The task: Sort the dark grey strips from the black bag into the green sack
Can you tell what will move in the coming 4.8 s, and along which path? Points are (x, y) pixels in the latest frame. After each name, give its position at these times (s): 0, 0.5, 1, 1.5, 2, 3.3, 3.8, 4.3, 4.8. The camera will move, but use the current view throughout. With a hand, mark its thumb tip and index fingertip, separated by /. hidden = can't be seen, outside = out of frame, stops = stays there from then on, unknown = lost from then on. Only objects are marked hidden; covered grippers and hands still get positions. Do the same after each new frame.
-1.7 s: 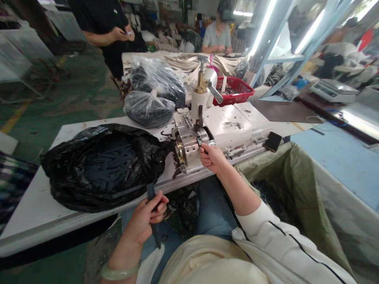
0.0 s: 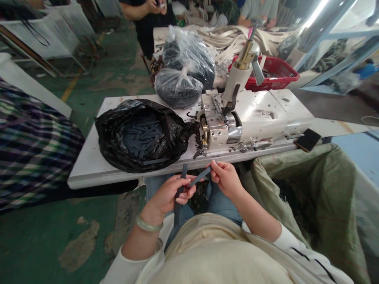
small bunch of dark grey strips: (180, 192) (178, 185) (169, 175) (171, 177) (182, 176) (177, 175) (161, 170) (157, 169) (159, 167)
dark grey strip: (201, 176) (200, 179) (227, 130) (232, 123) hidden hidden hidden hidden hidden
dark grey strip: hidden hidden hidden hidden hidden (196, 175) (227, 126) (250, 131) hidden
left hand: (194, 181)/(202, 181) (195, 176)/(188, 182) (184, 166)/(182, 172) (183, 165)/(182, 172) (178, 153)/(200, 166) (190, 169)/(188, 173) (174, 165)/(174, 167) (171, 161)/(173, 165) (137, 144)/(156, 148)
right hand: (212, 162)/(209, 169) (210, 183)/(207, 179) (227, 132)/(225, 141) (234, 120)/(232, 131) (290, 173)/(287, 172) (200, 175)/(198, 184) (229, 126)/(229, 133) (252, 130)/(249, 138) (249, 175)/(248, 173)

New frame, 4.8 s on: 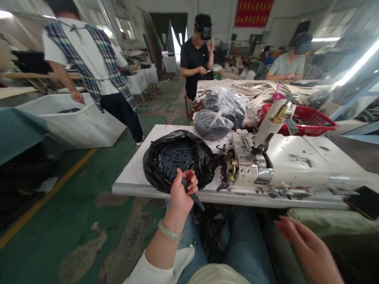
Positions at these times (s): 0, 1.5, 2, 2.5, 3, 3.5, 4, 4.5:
small bunch of dark grey strips: (192, 192) (215, 223) (218, 222) (220, 221) (219, 193) (237, 204) (234, 207) (234, 211)
dark grey strip: hidden (226, 203) (232, 198) (257, 162) hidden hidden hidden hidden
left hand: (180, 168)/(193, 174) (213, 212)/(215, 201) (229, 214)/(229, 219) (218, 208)/(218, 207) (215, 202)/(214, 197) (233, 214)/(228, 214) (230, 227)/(225, 226) (228, 226)/(226, 222)
right hand: (284, 228)/(282, 224) (242, 205)/(235, 200) (237, 194)/(232, 200) (259, 165)/(257, 170) unknown

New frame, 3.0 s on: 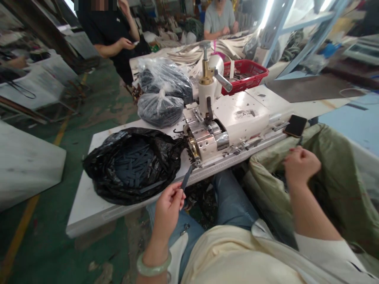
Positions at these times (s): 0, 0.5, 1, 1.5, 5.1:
small bunch of dark grey strips: (186, 179) (202, 182) (198, 187) (201, 190) hidden
left hand: (182, 190)/(182, 185) (201, 192)/(198, 194) (200, 206)/(198, 206) (199, 205)/(198, 202) (130, 139)/(125, 143)

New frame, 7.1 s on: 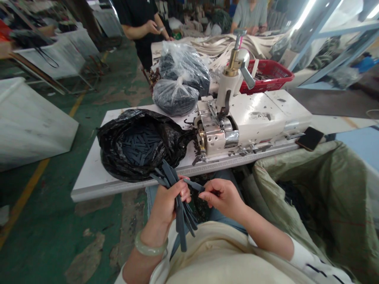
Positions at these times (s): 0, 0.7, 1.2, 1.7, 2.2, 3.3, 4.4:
large bunch of dark grey strips: (178, 201) (174, 189) (170, 190) (179, 196) (193, 210) (190, 200) (179, 197)
dark grey strip: (194, 185) (214, 148) (225, 128) hidden hidden hidden hidden
left hand: (187, 181)/(187, 180) (187, 175)/(184, 176) (181, 175)/(177, 177) (191, 177)/(188, 178) (209, 195)/(205, 195) (202, 184)/(199, 186) (191, 179)/(186, 181)
right hand: (198, 197)/(207, 201) (214, 148)/(214, 158) (225, 126)/(225, 134) (299, 168)/(305, 164) (194, 175)/(193, 178) (210, 202)/(204, 202) unknown

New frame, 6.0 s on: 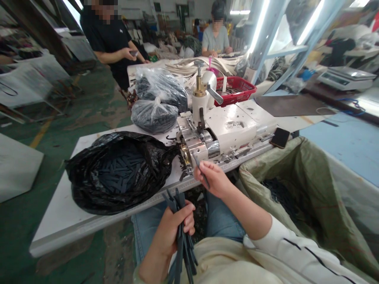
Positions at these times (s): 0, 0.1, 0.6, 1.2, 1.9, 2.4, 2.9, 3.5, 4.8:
large bunch of dark grey strips: (181, 229) (178, 226) (177, 226) (177, 228) (186, 241) (183, 231) (182, 227) (181, 227) (178, 228)
dark grey strip: (200, 168) (204, 155) (204, 142) hidden hidden hidden hidden hidden hidden
dark grey strip: hidden hidden hidden hidden (201, 200) (208, 193) (202, 203) (203, 215) (280, 161)
left hand: (194, 204)/(191, 207) (191, 202)/(188, 206) (187, 201)/(184, 204) (192, 203)/(189, 206) (200, 213)/(195, 220) (192, 202)/(193, 206) (191, 199)/(188, 203) stops
right hand: (201, 166)/(200, 175) (203, 150)/(204, 158) (205, 143)/(207, 148) (291, 175)/(300, 170) (209, 181)/(213, 196) (226, 191)/(221, 189) (221, 209)/(215, 206) (222, 227)/(205, 214) (270, 160)/(273, 162)

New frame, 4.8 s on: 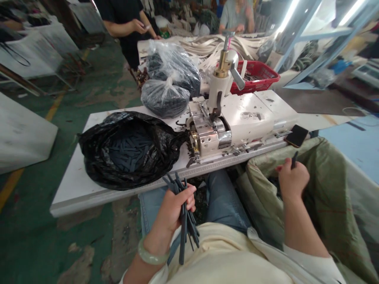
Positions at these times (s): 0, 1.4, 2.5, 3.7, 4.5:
large bunch of dark grey strips: (184, 211) (196, 217) (195, 211) (203, 196) hidden
dark grey strip: hidden (212, 180) (218, 141) hidden hidden
left hand: (196, 187)/(192, 189) (210, 191)/(205, 196) (210, 188)/(204, 193) (221, 202)/(216, 199) unknown
right hand: (283, 158)/(285, 160) (217, 162)/(210, 166) (216, 136)/(214, 143) (217, 177)/(207, 180) (211, 157)/(208, 162)

